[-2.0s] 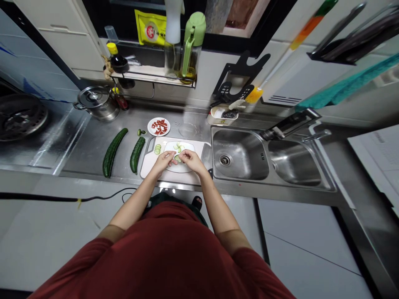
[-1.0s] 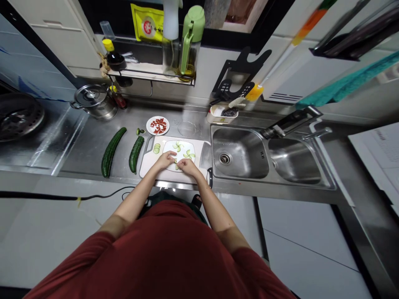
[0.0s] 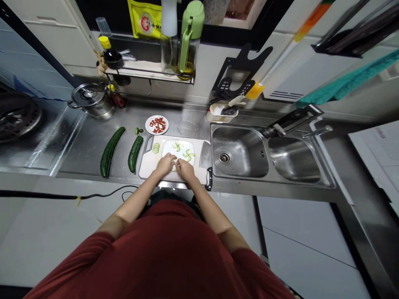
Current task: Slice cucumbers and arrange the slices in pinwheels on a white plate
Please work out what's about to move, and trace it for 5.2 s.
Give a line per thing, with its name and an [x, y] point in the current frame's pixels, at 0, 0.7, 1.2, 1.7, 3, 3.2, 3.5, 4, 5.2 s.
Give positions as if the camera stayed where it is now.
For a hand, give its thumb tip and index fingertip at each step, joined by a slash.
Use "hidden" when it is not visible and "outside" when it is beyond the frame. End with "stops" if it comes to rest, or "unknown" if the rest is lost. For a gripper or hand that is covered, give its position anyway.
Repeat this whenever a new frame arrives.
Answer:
left hand: [174, 162]/[177, 159] [173, 161]/[176, 158] [173, 161]/[177, 158] [173, 161]/[177, 159] [173, 160]/[177, 159] [173, 161]/[177, 159] [173, 160]/[177, 158] [169, 157]/[170, 155] [155, 152]/[152, 151]
right hand: [177, 165]/[177, 164] [177, 167]/[176, 166] [177, 167]/[176, 167] [176, 167]/[177, 167] [176, 166]/[175, 163] [176, 166]/[175, 163] [178, 165]/[177, 164] [183, 165]/[181, 165] [186, 167]/[184, 167]

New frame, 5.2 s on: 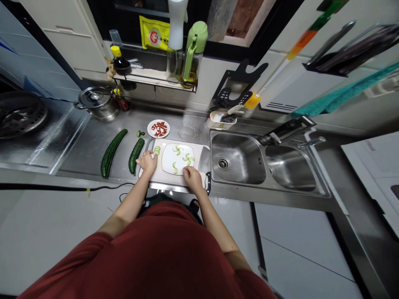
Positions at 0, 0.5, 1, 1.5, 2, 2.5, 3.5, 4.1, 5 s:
thin cucumber slice: [156, 152] [157, 152] [162, 151] [168, 149] [174, 151] [172, 151] [174, 152] [172, 151] [171, 149]
right hand: [185, 170]/[183, 171] [185, 171]/[183, 171] [185, 170]/[182, 171] [184, 158]/[182, 156] [177, 146]/[176, 146] [173, 148]/[173, 151] [174, 147]/[176, 150] stops

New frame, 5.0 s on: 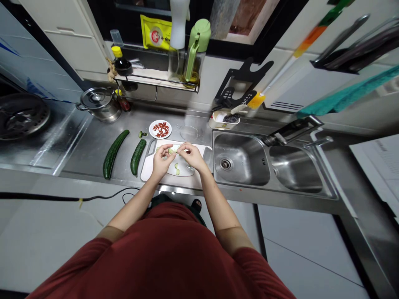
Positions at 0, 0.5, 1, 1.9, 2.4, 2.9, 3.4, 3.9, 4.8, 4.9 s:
thin cucumber slice: [173, 151] [176, 158] [175, 167] stops
left hand: [176, 154]/[172, 146] [174, 157]/[173, 155] [173, 167]/[173, 165] stops
right hand: [177, 149]/[179, 153] [178, 157]/[179, 158] [178, 166]/[178, 167] stops

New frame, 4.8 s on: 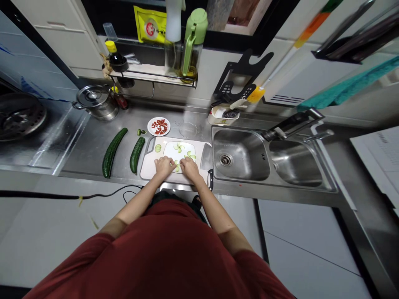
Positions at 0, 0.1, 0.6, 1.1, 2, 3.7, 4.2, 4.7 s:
thin cucumber slice: [158, 149] [158, 149] [158, 149] [158, 149] [158, 149] [158, 148] [167, 146] [177, 147]
left hand: [175, 165]/[173, 166] [175, 164]/[173, 165] [176, 164]/[173, 165] [176, 164]/[173, 164] [166, 155]/[165, 155] [158, 150]/[156, 148] [168, 146]/[166, 143] [176, 147]/[173, 143]
right hand: [181, 164]/[181, 164] [180, 164]/[179, 163] [180, 164]/[179, 164] [180, 164]/[179, 164] [185, 161]/[182, 158] [185, 163]/[182, 160] [185, 159]/[182, 157] [186, 147]/[184, 145]

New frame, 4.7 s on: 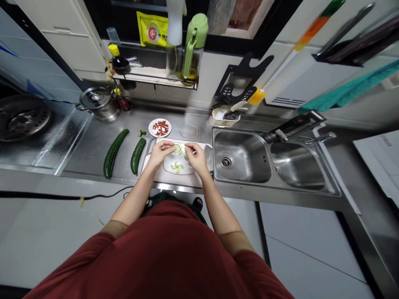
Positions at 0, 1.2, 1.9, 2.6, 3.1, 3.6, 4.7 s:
thin cucumber slice: [177, 149] [177, 150] [173, 150] [170, 151] stops
left hand: [176, 149]/[173, 145] [172, 144]/[173, 146] [174, 149]/[173, 143] [171, 151]/[169, 145] [168, 153]/[167, 148] stops
right hand: [187, 148]/[185, 146] [181, 146]/[179, 148] [177, 149]/[175, 151] [174, 153]/[173, 154] [171, 155]/[170, 156] stops

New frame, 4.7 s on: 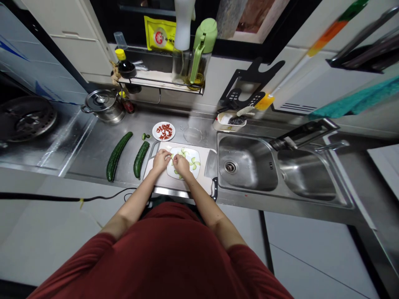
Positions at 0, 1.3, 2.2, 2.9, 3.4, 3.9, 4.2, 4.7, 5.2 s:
thin cucumber slice: hidden hidden hidden [162, 152] [162, 152] [171, 154] [179, 156] [181, 154] [182, 152]
left hand: [170, 157]/[172, 155] [170, 157]/[171, 154] [168, 157]/[169, 153] [162, 154]/[160, 150] [163, 153]/[161, 150] unknown
right hand: [175, 160]/[174, 160] [175, 160]/[174, 160] [176, 162]/[174, 159] [182, 169]/[180, 168] [187, 167]/[184, 166] [188, 166]/[185, 165] [186, 157]/[185, 155] [183, 155]/[182, 156] [186, 148]/[185, 150]

